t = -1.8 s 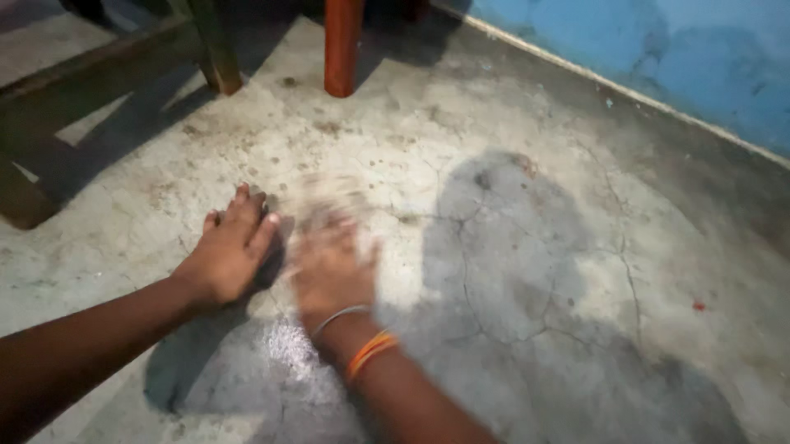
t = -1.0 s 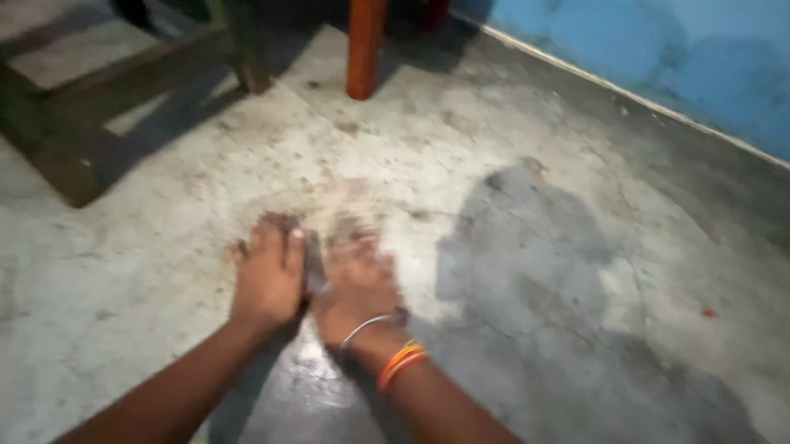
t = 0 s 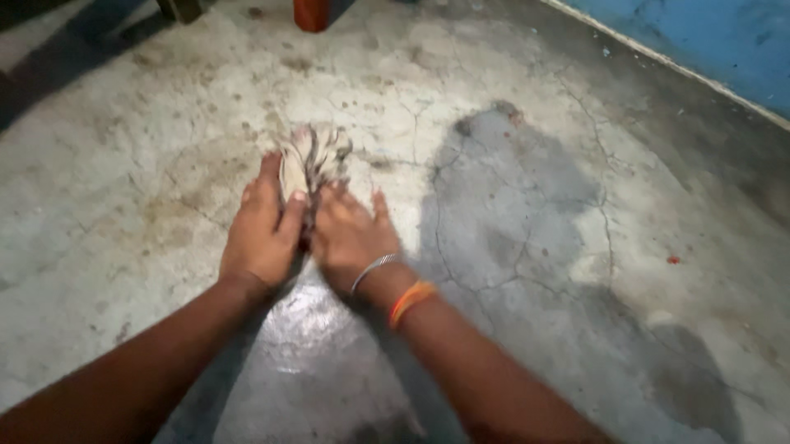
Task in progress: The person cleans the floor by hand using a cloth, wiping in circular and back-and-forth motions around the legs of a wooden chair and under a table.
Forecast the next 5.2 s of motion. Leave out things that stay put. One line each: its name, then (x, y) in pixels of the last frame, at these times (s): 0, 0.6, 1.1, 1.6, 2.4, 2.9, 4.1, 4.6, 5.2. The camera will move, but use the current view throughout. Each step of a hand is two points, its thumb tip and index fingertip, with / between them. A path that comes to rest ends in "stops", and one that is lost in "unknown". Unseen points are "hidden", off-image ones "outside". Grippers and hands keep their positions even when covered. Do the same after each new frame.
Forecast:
crumpled beige cloth: (314, 166) (308, 171) (314, 178) (364, 127) (390, 109) (279, 130) (247, 100) (237, 52) (212, 52)
left hand: (299, 194)/(273, 149) (303, 202)/(273, 154) (299, 201)/(269, 157) (309, 207)/(275, 162) (304, 211)/(269, 165) (293, 186)/(253, 142) (261, 163)/(227, 135) (239, 154)/(214, 128) (205, 112)/(169, 74)
right hand: (315, 234)/(321, 195) (316, 250)/(320, 204) (344, 245)/(305, 198) (370, 166)/(372, 129) (371, 146)/(380, 111) (269, 206)/(264, 165) (247, 149)/(226, 114) (219, 124)/(213, 78) (232, 100)/(213, 67)

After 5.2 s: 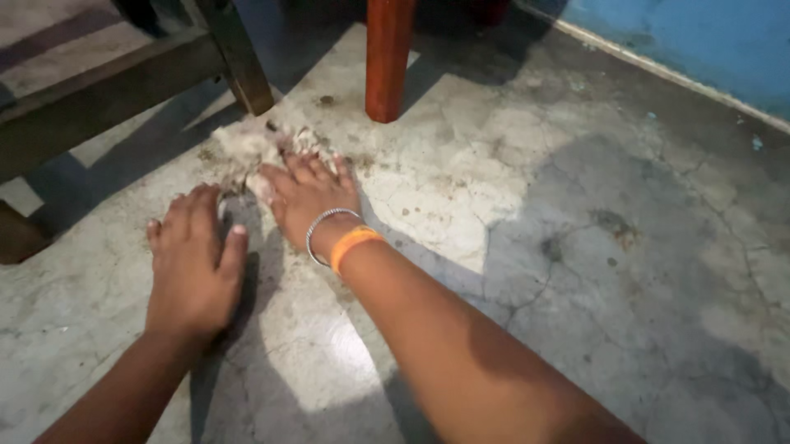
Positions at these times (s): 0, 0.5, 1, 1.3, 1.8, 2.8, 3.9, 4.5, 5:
crumpled beige cloth: (267, 153) (277, 113) (178, 148) (180, 118) (111, 119) outside (260, 167) (399, 249) (504, 221)
left hand: (240, 228)/(211, 186) (224, 221)/(195, 176) (206, 216)/(166, 174) (113, 131)/(29, 51) (71, 60)/(73, 120) (85, 48)/(96, 88) (221, 161)/(195, 110) (359, 298)/(327, 238) (378, 279)/(359, 244)
right hand: (280, 203)/(268, 166) (249, 160)/(255, 125) (194, 193)/(171, 148) (149, 167)/(160, 143) (87, 110)/(109, 88) (39, 198)/(28, 165) (245, 254)/(248, 199) (432, 326)/(421, 270) (462, 286)/(495, 240)

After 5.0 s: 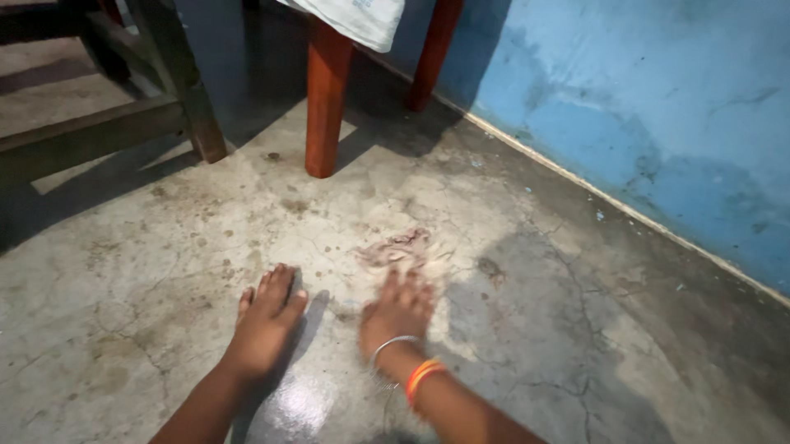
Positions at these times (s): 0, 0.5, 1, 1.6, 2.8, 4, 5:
crumpled beige cloth: (402, 254) (263, 254) (274, 194) (298, 262) (251, 143) (379, 227) (416, 158)
left hand: (299, 294)/(288, 269) (231, 276)/(213, 250) (224, 253)/(209, 228) (232, 264)/(214, 235) (210, 212)/(198, 187) (356, 276)/(367, 247) (428, 205)/(411, 177)
right hand: (370, 304)/(397, 269) (253, 329)/(252, 289) (242, 246)/(244, 211) (321, 323)/(314, 283) (238, 164)/(250, 143) (398, 279)/(390, 244) (419, 174)/(418, 159)

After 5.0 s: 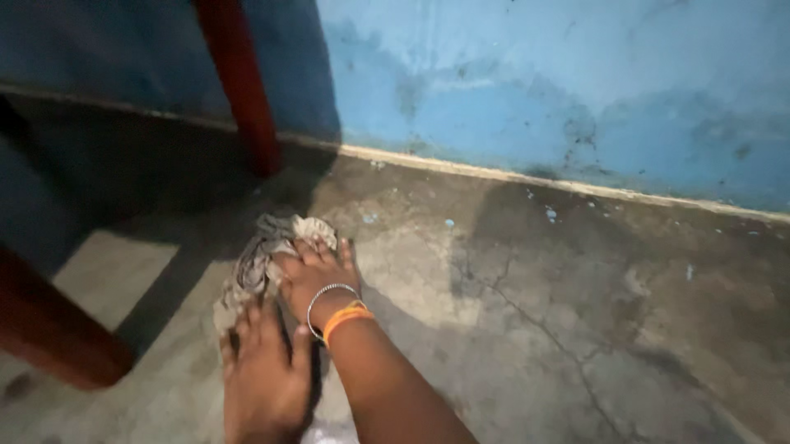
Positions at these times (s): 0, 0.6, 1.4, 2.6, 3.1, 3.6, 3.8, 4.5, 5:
crumpled beige cloth: (274, 257) (284, 227) (273, 180) (141, 222) (147, 189) (154, 168) (152, 171) (152, 161) (152, 155)
left hand: (308, 333)/(269, 298) (300, 332)/(275, 308) (230, 225)/(213, 209) (195, 205)/(177, 194) (185, 229)/(148, 213) (179, 215)/(138, 219) (167, 204)/(143, 216) (141, 167)/(86, 151) (151, 161)/(86, 136)
right hand: (286, 280)/(280, 253) (286, 263)/(282, 246) (278, 208)/(274, 184) (193, 232)/(181, 212) (179, 203)/(183, 189) (154, 187)/(159, 173) (156, 199)/(149, 178) (149, 196)/(144, 180) (136, 177)/(136, 161)

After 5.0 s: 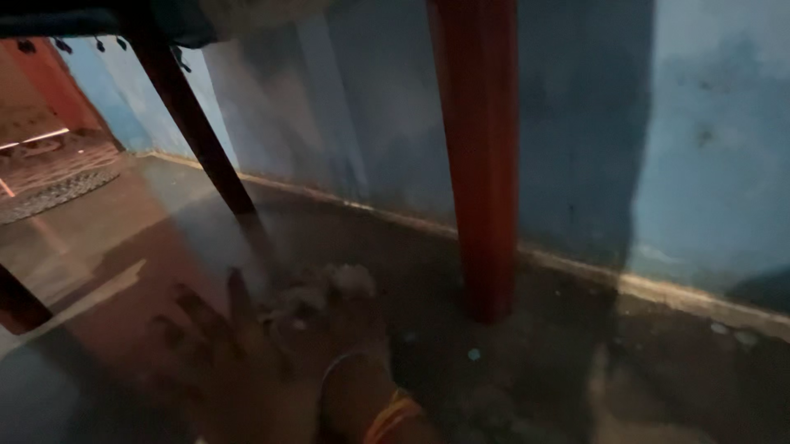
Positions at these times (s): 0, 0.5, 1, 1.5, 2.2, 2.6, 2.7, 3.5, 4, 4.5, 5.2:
crumpled beige cloth: (315, 294) (362, 326) (457, 418) (714, 438) outside outside outside outside hidden hidden outside
left hand: (306, 323)/(234, 286) (328, 299)/(273, 257) (405, 383)/(395, 361) outside outside outside outside outside unknown
right hand: (288, 332)/(296, 299) (336, 400)/(339, 352) outside outside outside outside outside outside unknown

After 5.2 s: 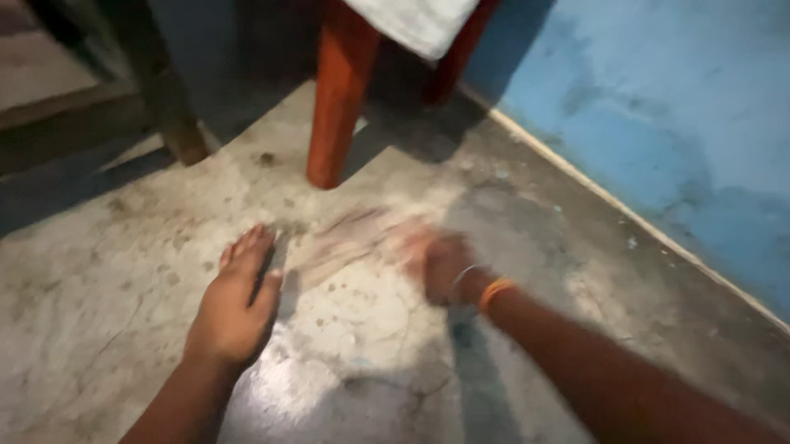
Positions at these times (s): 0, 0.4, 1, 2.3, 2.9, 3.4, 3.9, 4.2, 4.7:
crumpled beige cloth: (358, 237) (322, 256) (413, 179) (318, 215) (434, 189) (374, 227) (397, 171) (351, 204) (406, 162)
left hand: (273, 272)/(269, 233) (290, 266)/(278, 230) (301, 251)/(289, 222) (290, 249)/(271, 217) (360, 259)/(335, 219) (332, 242)/(317, 220) (320, 224)/(293, 205) (317, 213)/(290, 194) (318, 225)/(285, 201)
right hand: (408, 270)/(395, 259) (340, 377)/(307, 322) (420, 236)/(421, 198) (313, 295)/(302, 256) (426, 238)/(437, 201) (362, 308)/(353, 263) (385, 221)/(391, 184) (330, 285)/(327, 237) (391, 204)/(397, 167)

